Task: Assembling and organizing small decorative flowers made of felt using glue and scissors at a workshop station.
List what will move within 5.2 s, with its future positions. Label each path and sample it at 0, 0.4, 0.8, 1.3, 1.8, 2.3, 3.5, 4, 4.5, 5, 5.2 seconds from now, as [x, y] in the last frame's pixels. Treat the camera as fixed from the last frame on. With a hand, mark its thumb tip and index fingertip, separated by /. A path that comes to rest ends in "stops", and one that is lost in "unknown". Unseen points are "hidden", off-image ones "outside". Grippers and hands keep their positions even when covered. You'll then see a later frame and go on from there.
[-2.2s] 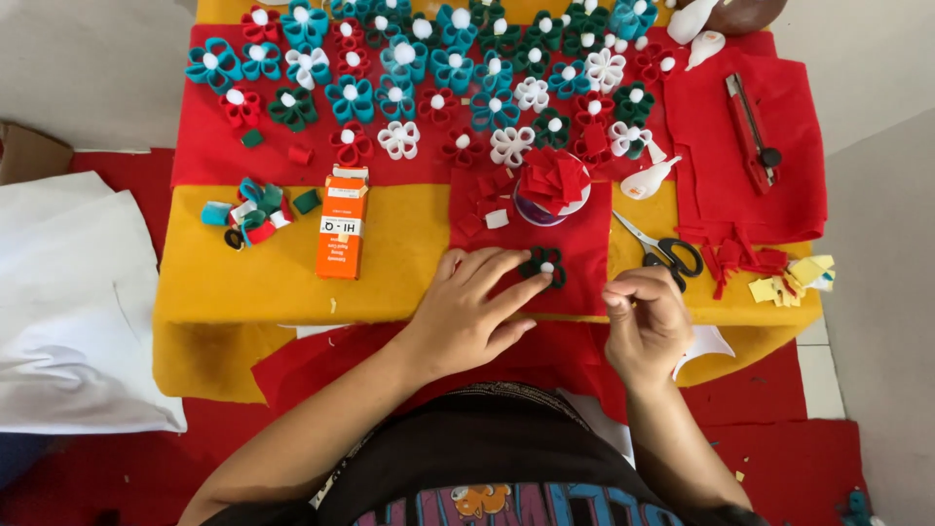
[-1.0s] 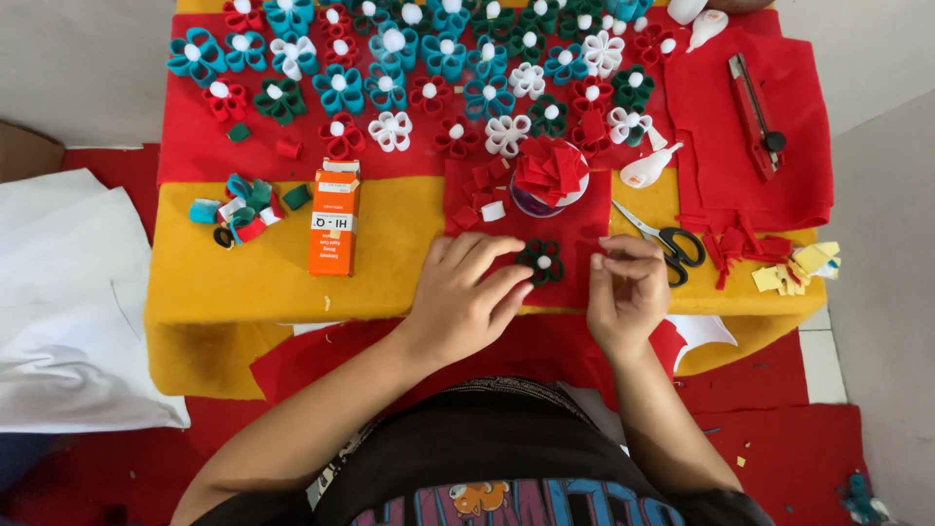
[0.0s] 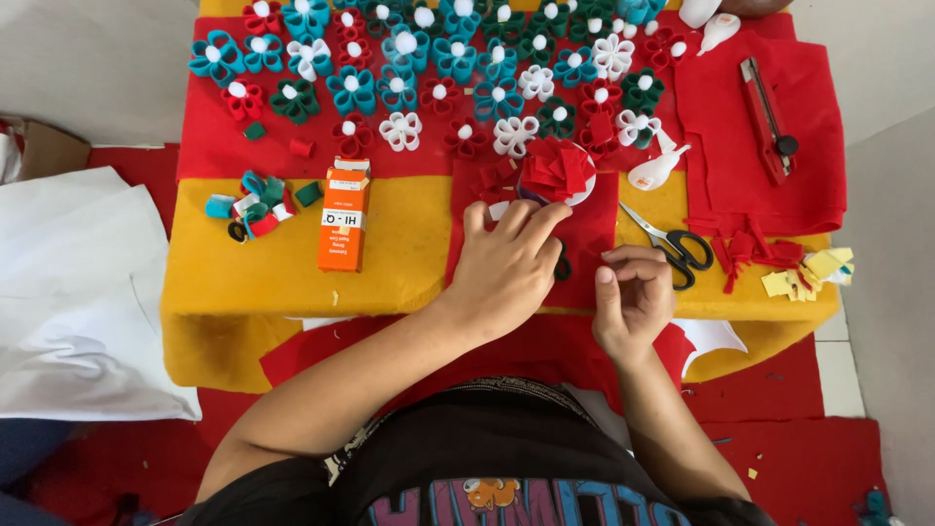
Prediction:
dark green felt flower with white pom-pom: [557, 263] [550, 259] [387, 176] [192, 134] [213, 125] stops
left hand: [539, 250]/[540, 260] [530, 254]/[529, 256] [348, 179]/[362, 174] [165, 144]/[169, 140] [186, 134]/[191, 128] [177, 139]/[189, 130] [294, 161]/[286, 173] [293, 199]/[254, 192] [314, 180]/[329, 168] [467, 262]/[431, 284] [479, 266]/[445, 277]
right hand: [607, 264]/[616, 279] [612, 263]/[620, 277] [615, 264]/[625, 275] [614, 263]/[626, 273] [614, 263]/[625, 274] [614, 262]/[625, 272] [619, 263]/[606, 262] [626, 260]/[612, 263] [602, 279]/[588, 265] [575, 291]/[566, 276] [562, 276]/[567, 278]

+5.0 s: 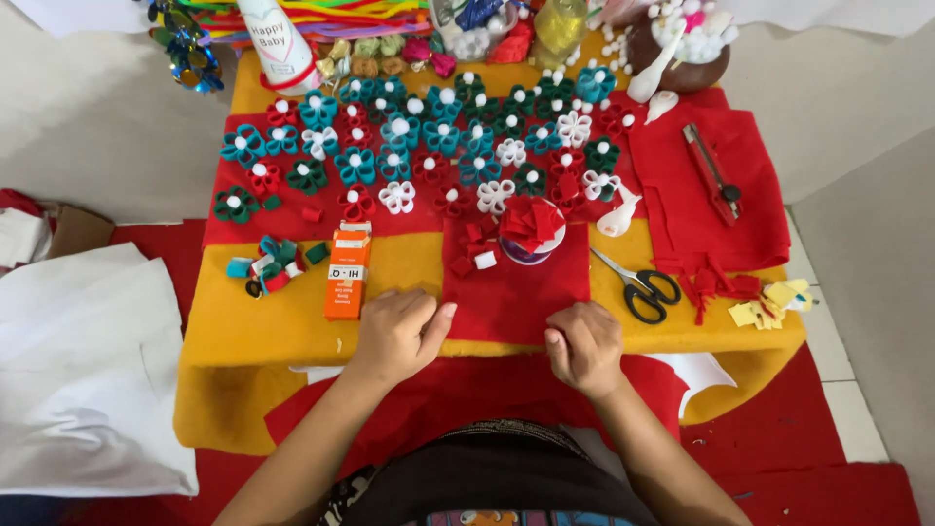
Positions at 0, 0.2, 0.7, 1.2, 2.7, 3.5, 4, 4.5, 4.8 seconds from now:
right hand: [553, 333]/[546, 322] [542, 321]/[548, 324] stops

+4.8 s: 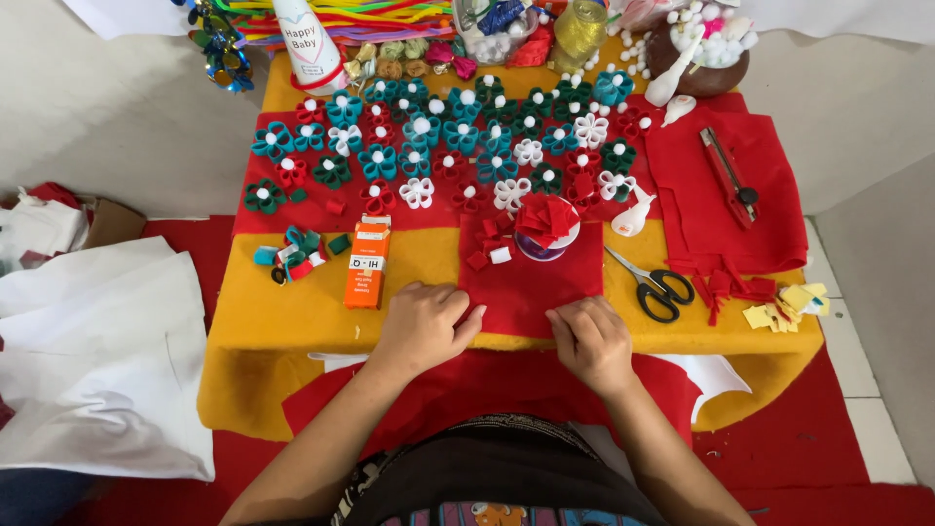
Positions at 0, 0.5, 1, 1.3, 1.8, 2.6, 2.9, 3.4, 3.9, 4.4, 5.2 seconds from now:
left hand: [480, 310]/[455, 319] [481, 311]/[456, 320] [481, 310]/[454, 319] [479, 310]/[454, 319] [480, 311]/[457, 318] [491, 321]/[458, 319] [491, 324]/[456, 323] [491, 325]/[456, 323] [493, 324]/[458, 322] [493, 320]/[465, 316] [540, 318]/[555, 305]
right hand: [551, 312]/[557, 317] [559, 305]/[560, 309] [573, 305]/[561, 302] [571, 307]/[562, 304] [576, 307]/[561, 305] [557, 304]/[559, 309] [565, 304]/[561, 303] [567, 303]/[562, 301] [570, 308]/[565, 308] [575, 305]/[576, 304] [562, 329]/[543, 315]

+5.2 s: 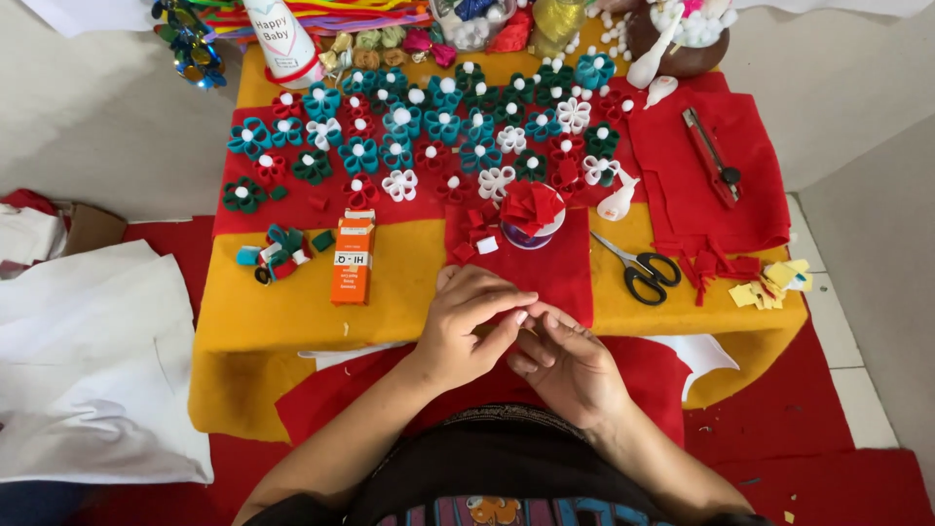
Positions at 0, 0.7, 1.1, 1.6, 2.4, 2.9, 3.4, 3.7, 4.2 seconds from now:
left hand: [522, 309]/[537, 295] [506, 298]/[515, 291] [503, 301]/[516, 291] [502, 302]/[512, 291] [502, 305]/[508, 296] [498, 304]/[511, 296] [500, 309]/[508, 304] [505, 316]/[508, 311] [506, 315]/[503, 318]
right hand: [547, 318]/[527, 305] [533, 318]/[518, 291] [531, 320]/[516, 294] [528, 319]/[509, 295] [530, 317]/[508, 296] [528, 321]/[507, 299] [528, 329]/[510, 305] [528, 329]/[513, 304] [610, 369]/[587, 298]

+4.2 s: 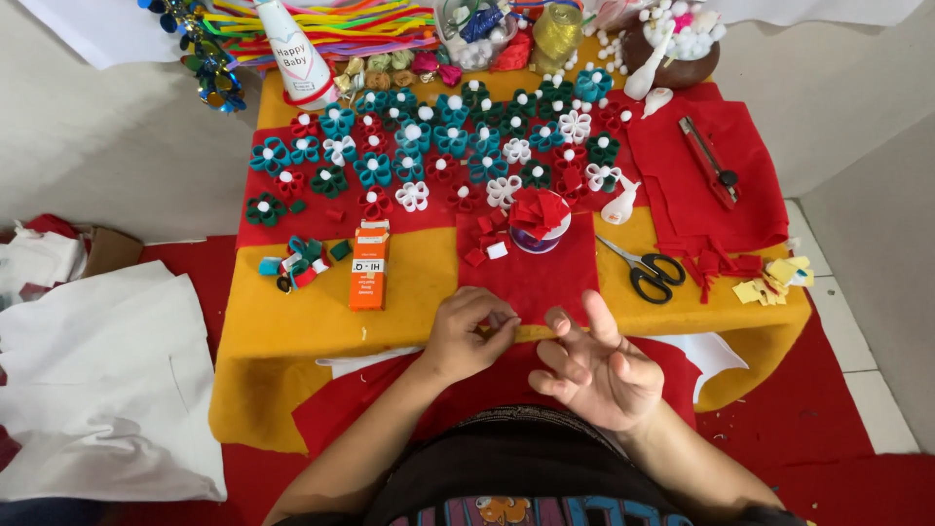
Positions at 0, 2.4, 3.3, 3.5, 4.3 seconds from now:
left hand: [516, 318]/[513, 320] [508, 320]/[503, 326] [502, 307]/[502, 302] stops
right hand: [618, 362]/[593, 295] [645, 454]/[611, 476] [607, 257]/[602, 245] [610, 256]/[603, 244] [610, 259]/[613, 255]

